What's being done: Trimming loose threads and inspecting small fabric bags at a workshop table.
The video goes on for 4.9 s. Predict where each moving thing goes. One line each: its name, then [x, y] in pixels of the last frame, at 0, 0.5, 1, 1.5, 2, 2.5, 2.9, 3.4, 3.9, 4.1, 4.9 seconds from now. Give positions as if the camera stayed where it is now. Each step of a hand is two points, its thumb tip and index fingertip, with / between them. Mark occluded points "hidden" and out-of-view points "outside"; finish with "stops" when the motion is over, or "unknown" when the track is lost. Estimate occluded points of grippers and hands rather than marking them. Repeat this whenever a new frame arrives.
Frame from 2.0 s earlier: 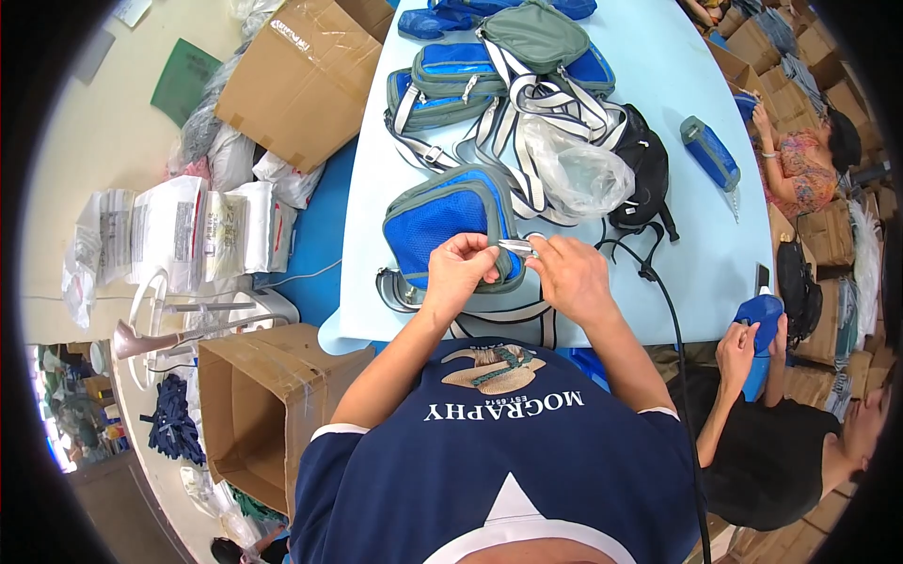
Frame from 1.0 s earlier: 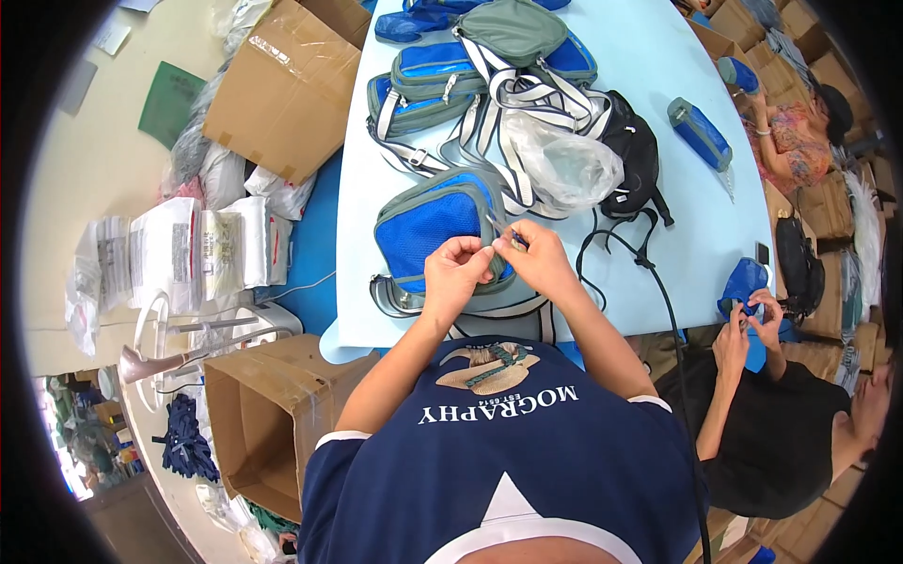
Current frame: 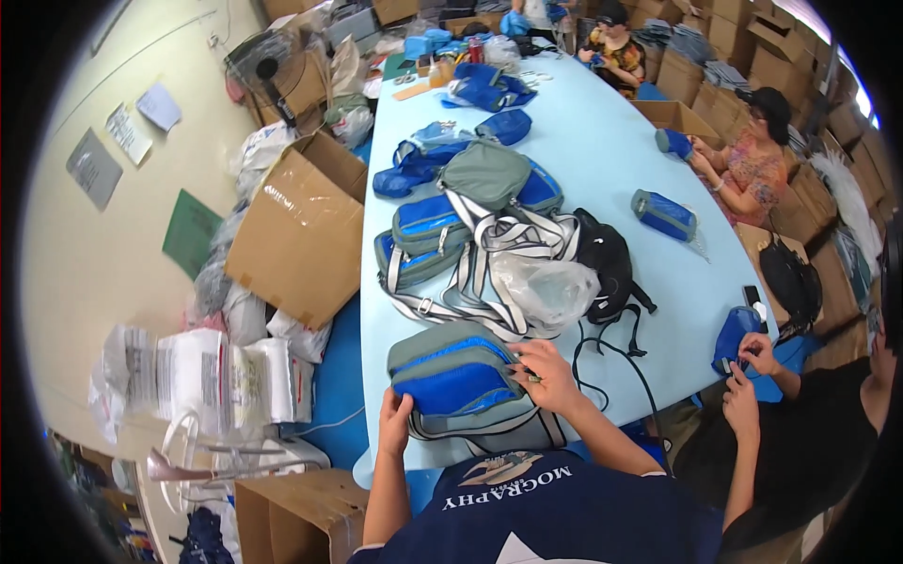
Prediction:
blue and grey shoulder bag with striped strap: [454, 375] [450, 370] [442, 391] [444, 327] [444, 327] [441, 330] [436, 335] [419, 252] [433, 206] [443, 210] [444, 306]
yellow and blue thread snips: [525, 372] [527, 364] [529, 354] [533, 336] [545, 383] [553, 393] stops
left hand: [410, 394]/[410, 383] [412, 430]/[408, 387] [400, 454]/[386, 405] [396, 402]/[390, 392] [422, 408]/[411, 390] [399, 378]/[386, 361] [370, 375]/[371, 358] [350, 390]/[346, 388] [328, 393]/[324, 391] [334, 407]/[331, 409] [404, 502]/[400, 491]
right hand: [520, 368]/[520, 359] [536, 339]/[534, 332] [526, 350]/[530, 351] [537, 339]/[539, 334] [546, 388]/[556, 370] [455, 305]/[467, 280] [438, 316]/[453, 296] [403, 225]/[431, 196] [427, 168]/[461, 147] [440, 167]/[476, 148] [429, 273]/[450, 253]

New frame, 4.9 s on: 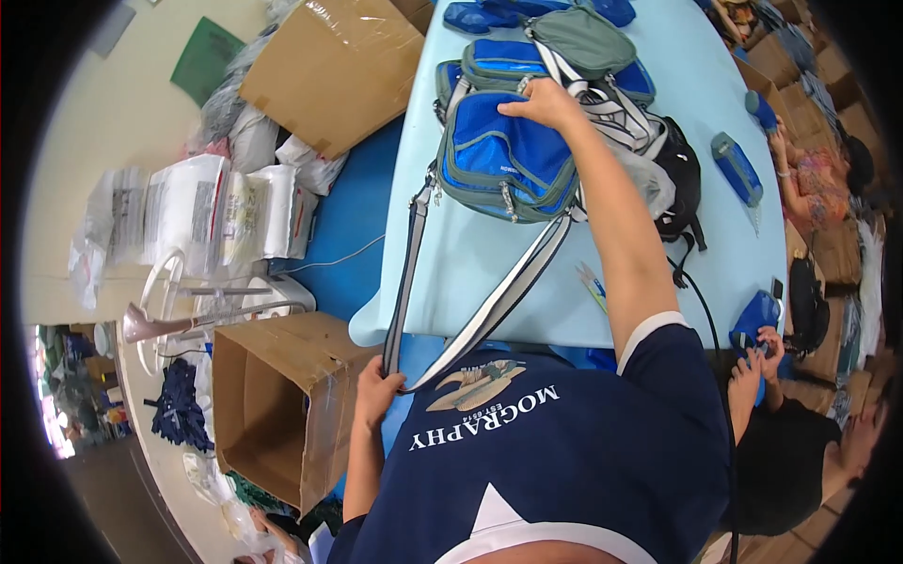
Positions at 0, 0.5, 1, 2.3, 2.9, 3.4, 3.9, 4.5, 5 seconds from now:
blue and grey shoulder bag with striped strap: [508, 155] [486, 171] [484, 172] [485, 176] [488, 178] [486, 173] [486, 178] [501, 143] [502, 154]
left hand: [405, 375]/[401, 360] [400, 313]/[392, 307] [433, 226]/[422, 224] [444, 219]/[449, 233] [444, 222]/[443, 230] [426, 204]/[432, 212] [390, 234]/[380, 209] [377, 292]/[370, 274] [386, 302]/[376, 286]
right hand: [501, 114]/[527, 102] [460, 274]/[463, 270] [436, 266]/[450, 262] [464, 251]/[472, 247] [461, 261]/[470, 259] [447, 266]/[453, 265] [496, 154]/[511, 124] [509, 118]/[519, 101] [493, 306]/[484, 282]

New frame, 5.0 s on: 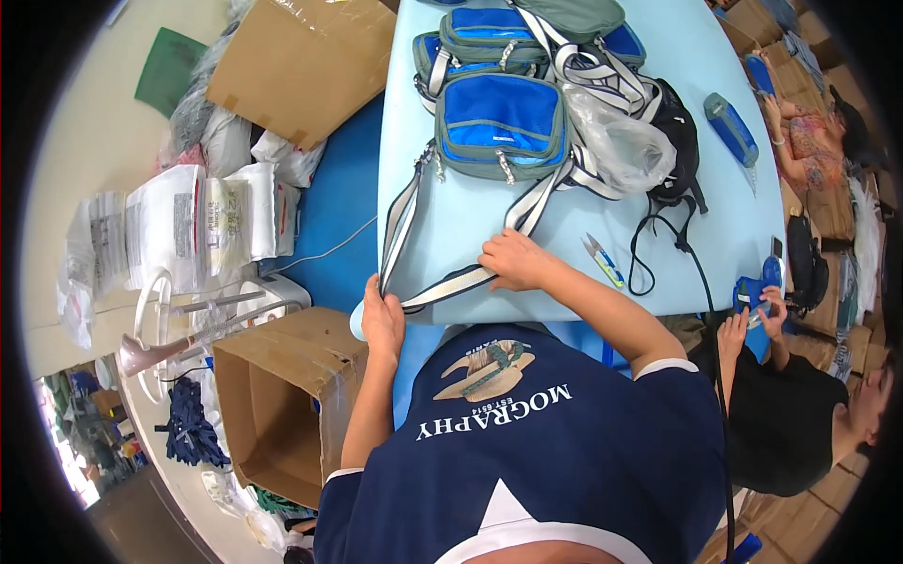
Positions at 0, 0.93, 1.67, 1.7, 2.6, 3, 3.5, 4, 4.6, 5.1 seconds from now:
blue and grey shoulder bag with striped strap: [501, 125] [499, 133] [505, 135] [504, 138] [500, 141] [490, 157] [495, 147] [494, 144] [482, 147] [483, 148]
left hand: [388, 293]/[374, 276] [420, 321]/[411, 315] [421, 314]/[421, 316] [424, 315]/[424, 317] [466, 280]/[475, 270] [514, 242]/[525, 228] [455, 215]/[461, 205] [443, 208]/[444, 197] [434, 226]/[435, 212] [443, 224]/[434, 215]
right hand: [500, 286]/[489, 262] [509, 266]/[502, 257] [524, 262]/[531, 256] [524, 257]/[532, 253] [525, 228]/[522, 220] [497, 222]/[495, 216] [502, 253]/[506, 228] [543, 229]/[547, 223] [536, 226]/[539, 204] [535, 228]/[543, 221]

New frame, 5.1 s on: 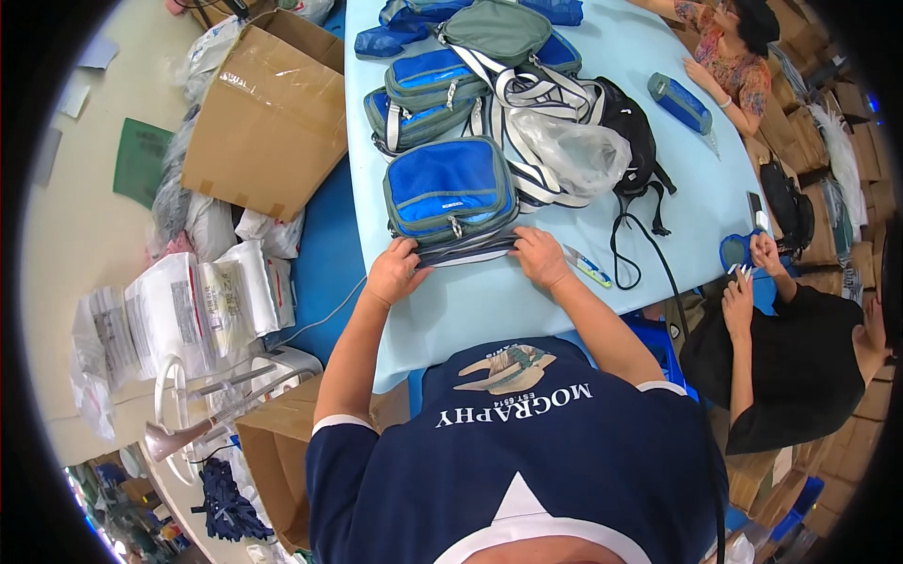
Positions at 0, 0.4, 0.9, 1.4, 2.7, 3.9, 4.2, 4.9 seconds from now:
blue and grey shoulder bag with striped strap: [449, 190] [448, 191] [446, 192] [460, 313] [450, 220] [447, 234] stops
left hand: [428, 270]/[418, 263] [425, 269]/[424, 255] [423, 266]/[425, 253] [390, 246]/[399, 233] [451, 205]/[448, 168] [476, 300]/[471, 283] [471, 298]/[472, 284] [432, 292]/[416, 298]
right hand: [515, 253]/[520, 245] [517, 245]/[513, 230] [501, 242]/[491, 231] [511, 234]/[488, 233] [458, 171]/[462, 175] [527, 273]/[527, 262] [507, 298]/[506, 282] [514, 293]/[513, 282]

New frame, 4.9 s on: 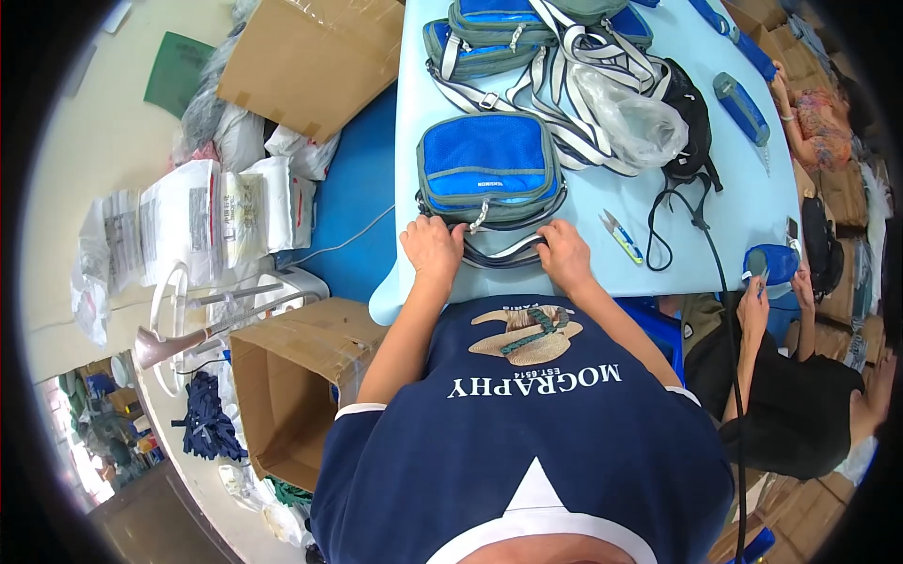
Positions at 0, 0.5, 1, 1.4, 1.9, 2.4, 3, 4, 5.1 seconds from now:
blue and grey shoulder bag with striped strap: [487, 169] [486, 168] [487, 169] [484, 168] [482, 169] [482, 171] [472, 150] [479, 158] [469, 166]
left hand: [460, 227]/[442, 230] [439, 232]/[434, 230] [450, 229]/[445, 224] [456, 235]/[450, 221] [489, 251]/[496, 228] [487, 249]/[479, 235] [464, 227]/[462, 212] [502, 235]/[506, 220] [492, 245]/[500, 226]
right hand: [544, 245]/[545, 234] [555, 233]/[548, 224] [563, 223]/[559, 213] [556, 229]/[562, 206] [531, 250]/[527, 223] [526, 232]/[520, 222] [529, 212]/[528, 199] [625, 129]/[624, 124] [605, 110]/[606, 107]

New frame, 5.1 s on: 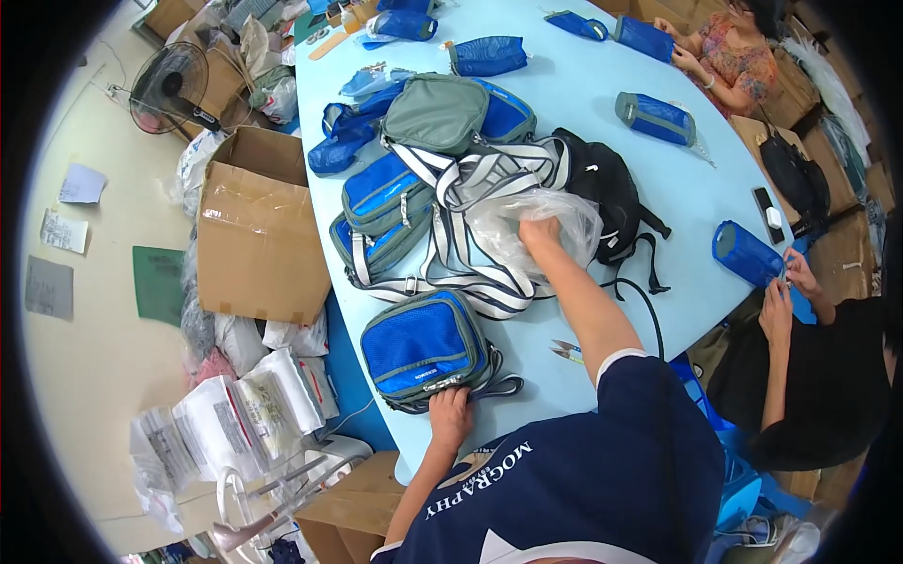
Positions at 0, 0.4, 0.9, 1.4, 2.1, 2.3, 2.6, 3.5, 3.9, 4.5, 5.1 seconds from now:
white translucent strip: hidden hidden hidden hidden [515, 372] [533, 373] [545, 364] [500, 387] [489, 388] [480, 394] [482, 363]
left hand: [470, 406]/[470, 389] [469, 400]/[469, 385] [475, 401]/[470, 389] [476, 392]/[471, 376] [459, 385]/[454, 375] [459, 376]/[453, 366] [466, 367]/[460, 358] [464, 367]/[462, 358] [474, 380]/[462, 356] [483, 383]/[475, 369] [491, 375]/[479, 354]
right hand: [525, 221]/[526, 214] [520, 219]/[521, 208] [515, 220]/[517, 213] [541, 244]/[542, 244] [523, 372]/[516, 364] [543, 372]/[539, 367] [546, 391]/[548, 383] [484, 366]/[481, 366] [479, 367]/[473, 360] [498, 387]/[496, 388] [508, 385]/[522, 379]

